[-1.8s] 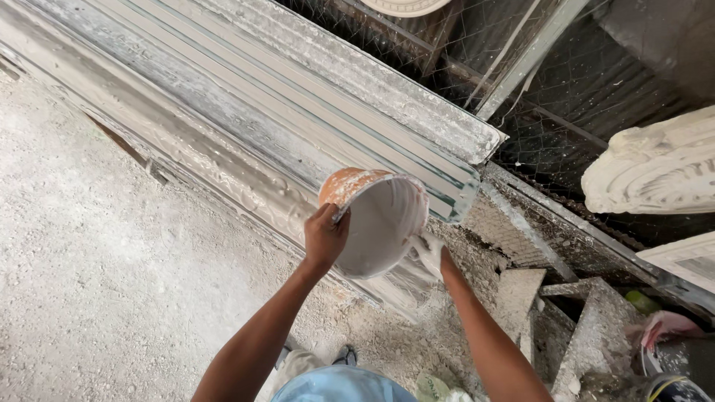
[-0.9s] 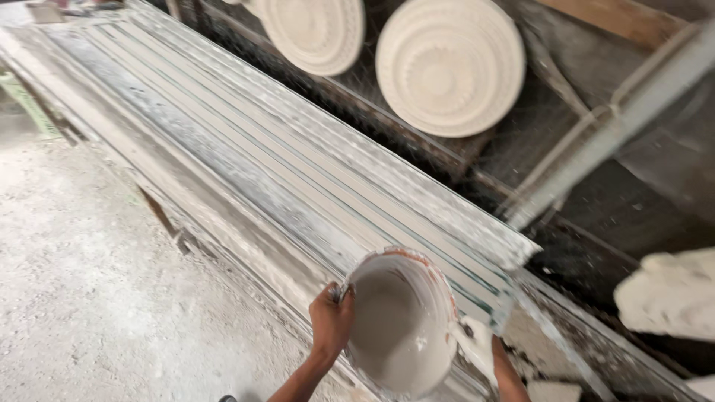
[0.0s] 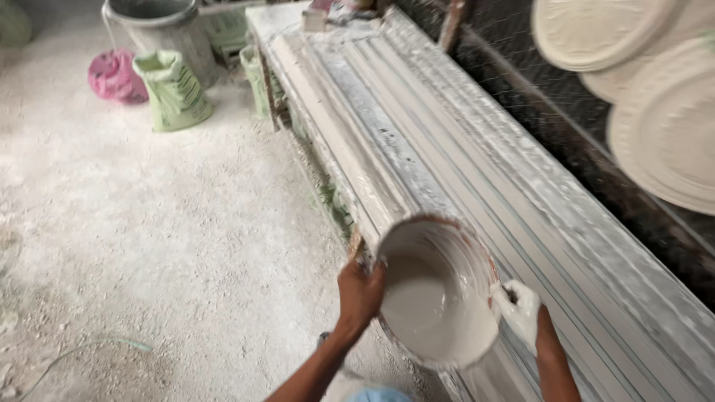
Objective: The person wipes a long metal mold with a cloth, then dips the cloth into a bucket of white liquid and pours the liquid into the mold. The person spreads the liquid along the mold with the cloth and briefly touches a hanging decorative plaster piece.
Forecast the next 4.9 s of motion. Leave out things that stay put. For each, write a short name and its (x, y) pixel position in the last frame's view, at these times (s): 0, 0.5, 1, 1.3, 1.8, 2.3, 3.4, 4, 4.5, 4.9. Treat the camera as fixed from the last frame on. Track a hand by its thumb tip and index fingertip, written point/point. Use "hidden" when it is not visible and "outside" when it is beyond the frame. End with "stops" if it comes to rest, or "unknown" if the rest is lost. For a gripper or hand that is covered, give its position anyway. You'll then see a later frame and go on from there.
orange plaster-coated bucket: (436, 293) (326, 143) (270, 33) outside outside outside stops
flat metal scraper plate: hidden hidden (341, 10) (341, 10) (341, 10) (341, 10) (348, 38) (315, 17) (240, 85) (255, 92)
left hand: (381, 263)/(373, 245) (282, 127)/(284, 133) (236, 44)/(237, 44) (230, 4)/(229, 4) (259, 11)/(257, 11) (257, 14)/(243, 12) (350, 44)/(335, 38) (314, 22)/(313, 24) (243, 84)/(248, 87) (260, 95)/(257, 93)
right hand: (493, 286)/(492, 300) (379, 141)/(380, 152) (337, 71)/(332, 72) (339, 77)/(333, 80) (358, 93)/(354, 97) (349, 100)/(345, 103) (355, 153)/(354, 154) (352, 112)/(347, 114) (340, 97)/(336, 100) (341, 109)/(338, 113)

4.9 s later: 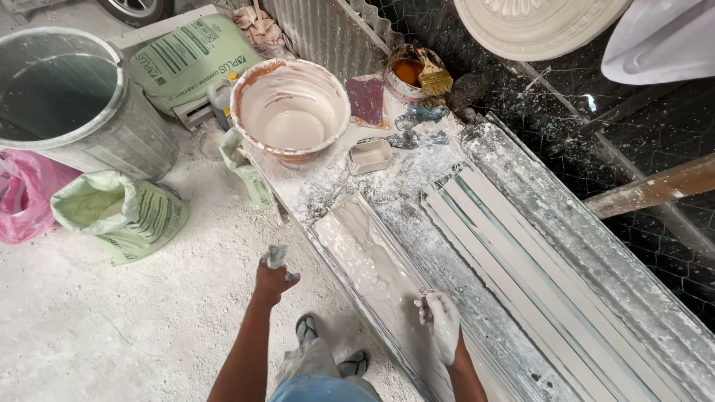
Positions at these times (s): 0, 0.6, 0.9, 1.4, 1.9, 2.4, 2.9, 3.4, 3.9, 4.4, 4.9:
flat metal scraper plate: (276, 257) (257, 238) (285, 233) (344, 223) (344, 222) (344, 223) (360, 241) (392, 282) (445, 347) outside outside
left hand: (288, 267)/(276, 249) (274, 257)/(273, 260) (287, 263)/(287, 259) (327, 245)/(323, 242) (327, 256)/(323, 245) (328, 259)/(321, 252) (346, 281)/(342, 271) (377, 327)/(371, 314) (424, 390)/(419, 371) outside outside
right hand: (431, 296)/(423, 295) (385, 265)/(385, 258) (356, 254)/(368, 236) (366, 226)/(374, 218) (348, 231)/(368, 195) (341, 233)/(371, 190) (354, 257)/(392, 216) (383, 301)/(420, 260) (441, 377)/(475, 329) outside outside

